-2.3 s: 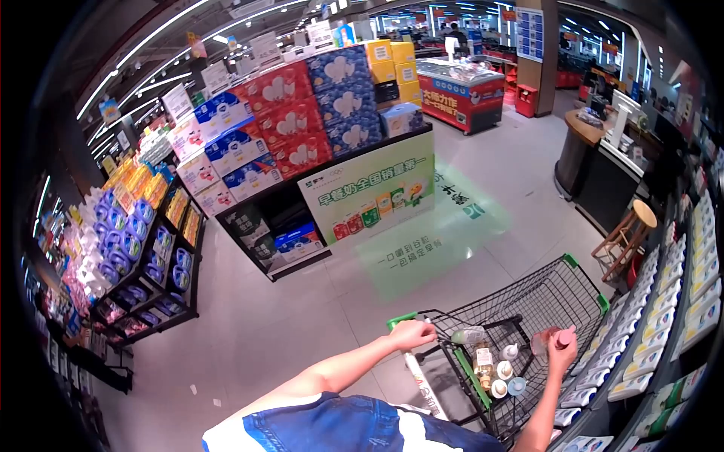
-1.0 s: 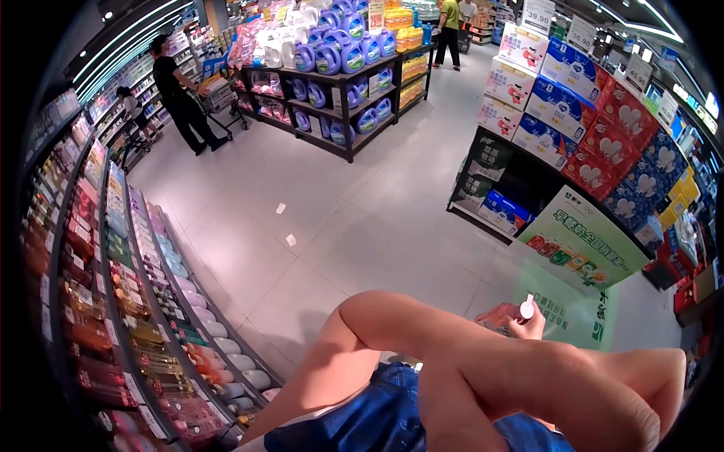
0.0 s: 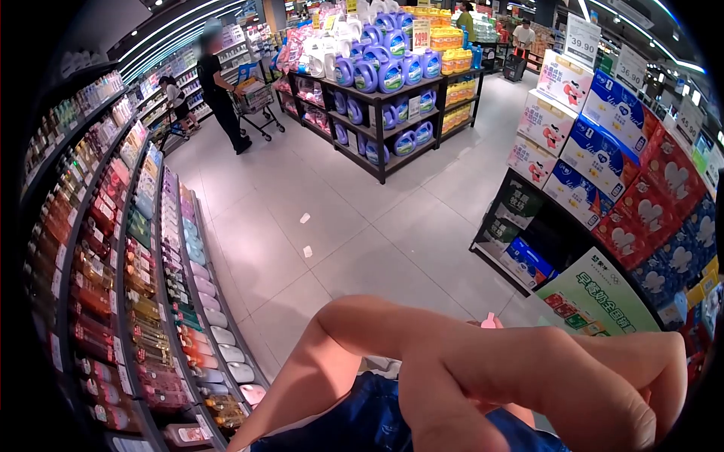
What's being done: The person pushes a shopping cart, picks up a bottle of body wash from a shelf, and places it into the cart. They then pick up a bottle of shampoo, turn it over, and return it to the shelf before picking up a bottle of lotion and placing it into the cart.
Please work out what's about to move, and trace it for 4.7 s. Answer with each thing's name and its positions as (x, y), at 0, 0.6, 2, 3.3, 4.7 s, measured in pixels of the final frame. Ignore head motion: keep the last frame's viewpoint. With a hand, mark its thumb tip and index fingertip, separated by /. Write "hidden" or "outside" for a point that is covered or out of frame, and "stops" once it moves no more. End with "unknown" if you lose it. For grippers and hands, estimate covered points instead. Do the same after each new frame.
pink pump bottle of body wash: (486, 327) (459, 290) (290, 174) (217, 151) (202, 153)
left hand: outside (252, 270)/(376, 317) (232, 122)/(231, 126) (209, 167)/(223, 159) (204, 166)/(210, 159)
right hand: (476, 334)/(487, 325) (445, 302)/(458, 293) (292, 171)/(294, 163) (207, 127)/(209, 136) (188, 138)/(185, 148)

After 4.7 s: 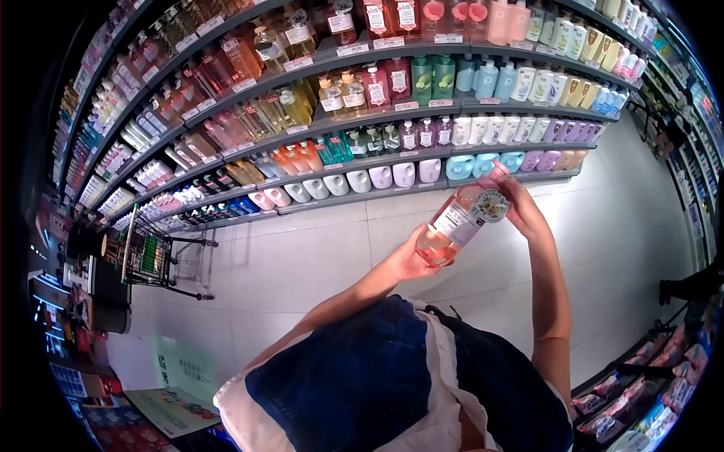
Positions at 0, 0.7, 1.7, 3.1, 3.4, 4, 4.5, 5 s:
pink pump bottle of body wash: (457, 223) (386, 192) (324, 131) (340, 30) (342, 31) (350, 29) hidden hidden
left hand: (421, 225)/(449, 240) (348, 200)/(378, 207) (299, 147)/(324, 146) (299, 224)/(300, 227) (310, 266)/(309, 270) (295, 288)/(294, 292) (246, 304)/(250, 310) (236, 305)/(241, 307)
right hand: (509, 176)/(491, 170) (394, 160)/(388, 145) (305, 121)/(310, 111) (333, 24)/(344, 9) (337, 27)/(348, 12) (335, 173)/(329, 173) (291, 216)/(290, 215) (270, 216)/(270, 216)

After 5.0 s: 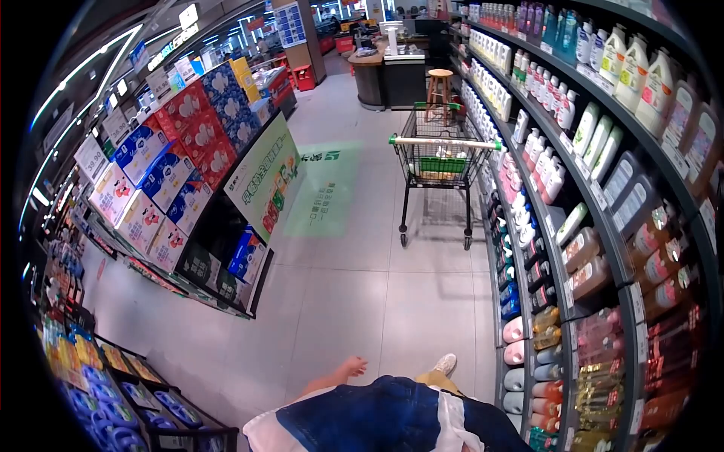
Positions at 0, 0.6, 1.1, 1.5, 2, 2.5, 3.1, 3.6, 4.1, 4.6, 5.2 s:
wire shopping cart with green corners: (439, 147) (439, 147) (439, 142) (441, 148) (439, 154) (433, 174) (426, 209) (417, 242) (406, 281) (426, 328) (429, 376)
left hand: (368, 361)/(366, 363) (427, 232)/(426, 230) (444, 146)/(446, 129) (434, 147)/(431, 144) (434, 161)/(430, 157) (424, 201)/(420, 198) (410, 263)/(406, 259) (401, 308)/(395, 299) (375, 354)/(373, 344) (387, 400)/(386, 389) (420, 433)/(431, 423)
right hand: (477, 406)/(478, 402) (525, 327)/(526, 324) (492, 339)/(495, 338) (480, 345)/(485, 345) (455, 373)/(458, 376) (459, 342)/(461, 342) (400, 356)/(404, 353) (348, 382)/(355, 378) outside outside outside

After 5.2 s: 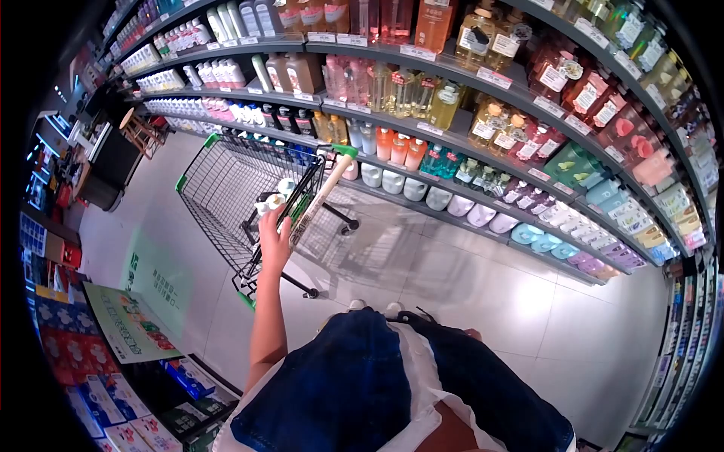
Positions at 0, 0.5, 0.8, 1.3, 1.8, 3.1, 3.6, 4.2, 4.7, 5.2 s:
wire shopping cart with green corners: (255, 203) (257, 200) (257, 200) (257, 200) (257, 200) (257, 200) (257, 200) (257, 200) (225, 190) (227, 186)
right hand: (458, 334)/(459, 332) (456, 333)/(456, 332) (513, 250)/(516, 241) unknown

